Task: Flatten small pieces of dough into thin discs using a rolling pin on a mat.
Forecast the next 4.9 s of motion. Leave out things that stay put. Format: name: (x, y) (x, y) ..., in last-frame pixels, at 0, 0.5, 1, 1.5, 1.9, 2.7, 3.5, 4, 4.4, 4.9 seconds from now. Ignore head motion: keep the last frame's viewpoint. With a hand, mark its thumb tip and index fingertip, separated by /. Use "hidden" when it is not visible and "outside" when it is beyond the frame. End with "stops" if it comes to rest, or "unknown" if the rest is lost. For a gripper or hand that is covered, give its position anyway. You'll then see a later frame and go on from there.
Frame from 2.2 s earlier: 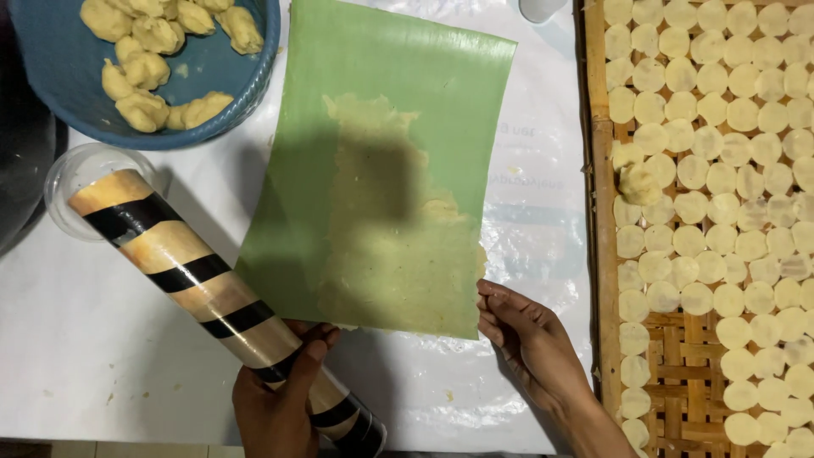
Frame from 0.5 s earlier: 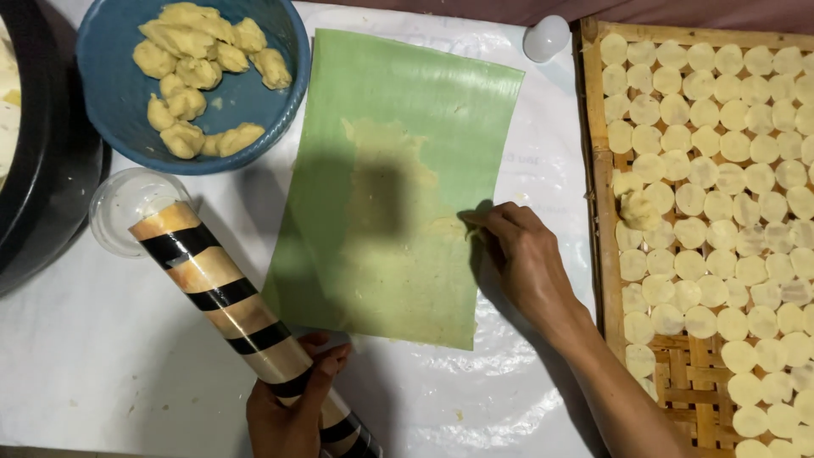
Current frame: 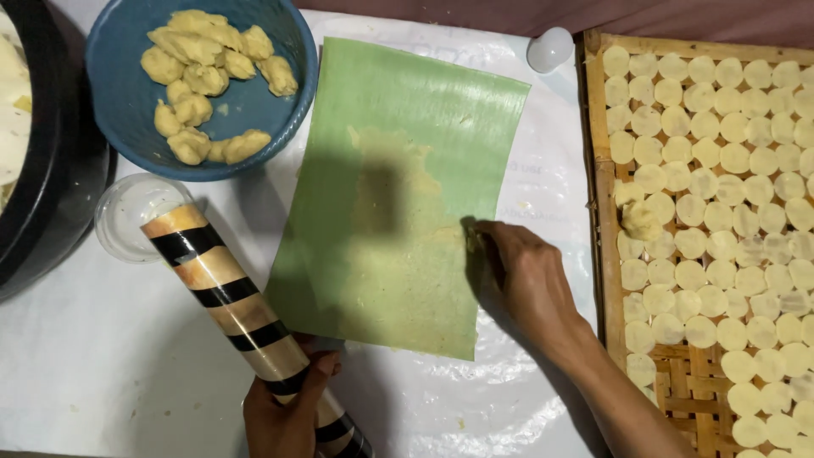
black-striped rolling pin: (257, 336) (273, 335) (292, 329) (398, 321) (423, 301) (424, 278) (433, 304) (433, 271) (440, 276) (439, 317)
green plastic mat: (399, 206) (412, 203) (408, 202) (416, 253) (397, 273) stops
left hand: (331, 362)/(320, 352) (338, 362)/(329, 353) (348, 358)/(335, 352) (385, 380)/(353, 324) (409, 305)/(443, 273) (456, 281)/(434, 223) (436, 332)/(436, 286) (456, 245)/(430, 186) (450, 262)/(428, 224) (425, 330)/(406, 294)
right hand: (481, 249)/(467, 226) (498, 226)/(487, 218) (510, 183)/(527, 173) (503, 140)/(514, 151) (521, 253)/(534, 206) (486, 242)/(507, 186) (515, 311)/(532, 256) (498, 225)/(511, 176) (569, 185)/(566, 161) (638, 246)/(652, 220)

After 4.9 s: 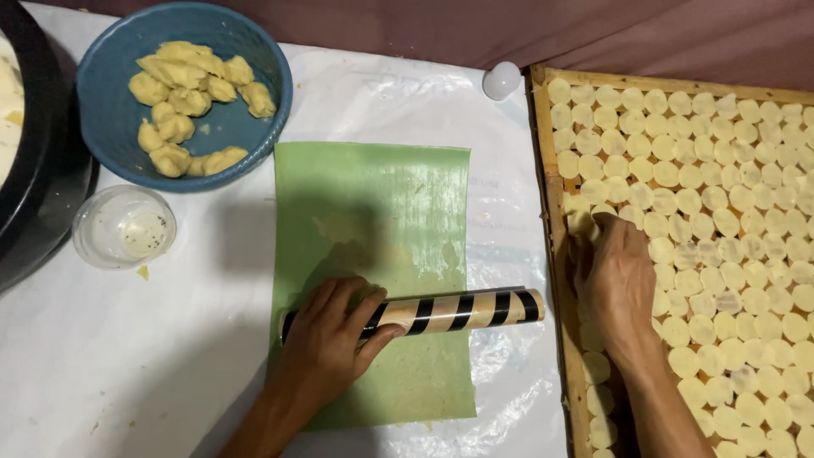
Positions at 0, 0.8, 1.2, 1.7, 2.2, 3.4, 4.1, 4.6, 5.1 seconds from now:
black-striped rolling pin: (413, 316) (415, 314) (414, 315) (414, 351) (416, 366) (426, 354) (427, 356) (429, 356) (432, 351)
small torn piece of dough: hidden hidden hidden (601, 210) (499, 259) (437, 331) (438, 330) (436, 326) (440, 323)
left hand: (400, 329)/(381, 294) (402, 323)/(380, 293) (402, 323)/(384, 294) (405, 370)/(391, 363) (404, 387)/(391, 393) (370, 295)/(377, 297) (371, 305)/(386, 294) (379, 295)/(379, 307) (394, 355)/(377, 324)
right hand: (595, 246)/(605, 222) (589, 179)/(595, 187) (588, 212)/(581, 179) (605, 214)/(608, 197) (493, 256)/(501, 262) (428, 336)/(434, 323) (432, 335)/(434, 320) (430, 333)/(434, 318) (434, 329)/(437, 311)

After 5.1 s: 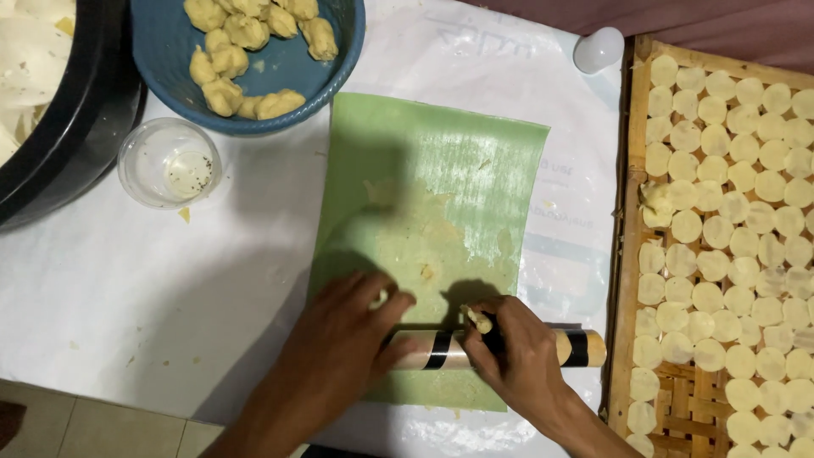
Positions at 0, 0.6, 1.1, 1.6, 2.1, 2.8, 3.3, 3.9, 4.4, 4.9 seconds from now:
black-striped rolling pin: (466, 349) (475, 290) (480, 294) (482, 275) (484, 318) (487, 319) (493, 271) (480, 265) (440, 277) (440, 247)
small torn piece of dough: (477, 319) (490, 263) (491, 249) (526, 202) (493, 266) (485, 257) stops
left hand: (424, 347)/(410, 310) (410, 292)/(421, 261) (444, 314)/(422, 251) (451, 290)/(445, 227) (438, 344)/(445, 298) (439, 321)/(452, 284) (453, 286)/(451, 236) (445, 273)/(444, 232) (457, 299)/(435, 236) (458, 235)/(443, 176)
right hand: (470, 325)/(475, 306) (494, 274)/(496, 260) (494, 271)/(497, 260) (533, 215)/(522, 191) (504, 285)/(484, 249) (515, 292)/(514, 273) (516, 251)/(526, 209) (511, 247)/(527, 248) (519, 255)/(527, 209) (510, 210)/(525, 161)

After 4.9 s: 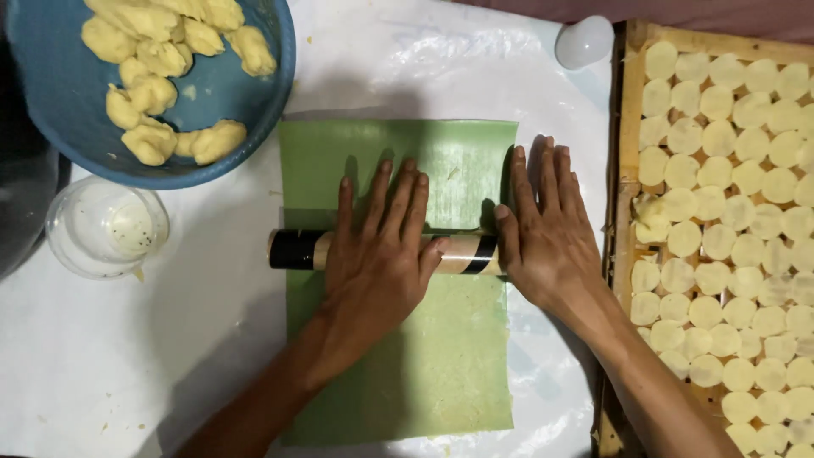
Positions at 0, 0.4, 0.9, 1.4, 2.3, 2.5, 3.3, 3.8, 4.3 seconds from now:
black-striped rolling pin: (426, 253) (423, 278) (412, 287) (410, 361) (401, 294) (402, 327) (407, 343) (412, 359) (400, 354)
green plastic mat: (397, 280) (397, 280) (397, 280) (384, 266) (382, 315) stops
left hand: (446, 239)/(425, 174) (437, 318)/(430, 260) (432, 323)/(425, 291) (411, 368)/(416, 332) (428, 255)/(399, 188) (439, 334)/(410, 274) (417, 360)/(436, 317) (455, 368)/(433, 296) (450, 373)/(429, 303)
right hand: (504, 207)/(519, 148) (501, 277)/(527, 215) (511, 274)/(510, 225) (487, 126)/(473, 111) (486, 244)/(501, 179) (483, 318)/(499, 258) (499, 354)/(509, 302) (487, 375)/(513, 318) (480, 371)/(514, 316)

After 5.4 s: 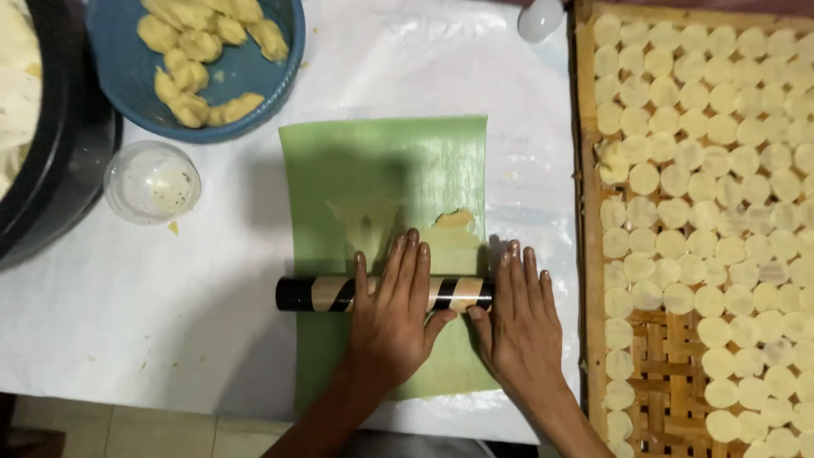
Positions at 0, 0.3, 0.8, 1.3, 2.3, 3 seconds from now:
black-striped rolling pin: (413, 294) (412, 307) (413, 328) (415, 325) (417, 313) (414, 275)
small torn piece of dough: (453, 219) (453, 219) (448, 257) (453, 277) (453, 277) hidden
left hand: (460, 309)/(427, 245) (428, 325)/(418, 280) (428, 340)/(419, 311) (419, 329)/(426, 301) (421, 328)/(429, 293) (406, 287)/(431, 259)
right hand: (472, 307)/(504, 256) (477, 297)/(502, 248) (466, 260)/(463, 251) (514, 287)/(496, 270) (472, 326)/(495, 270) (474, 280)/(488, 232)

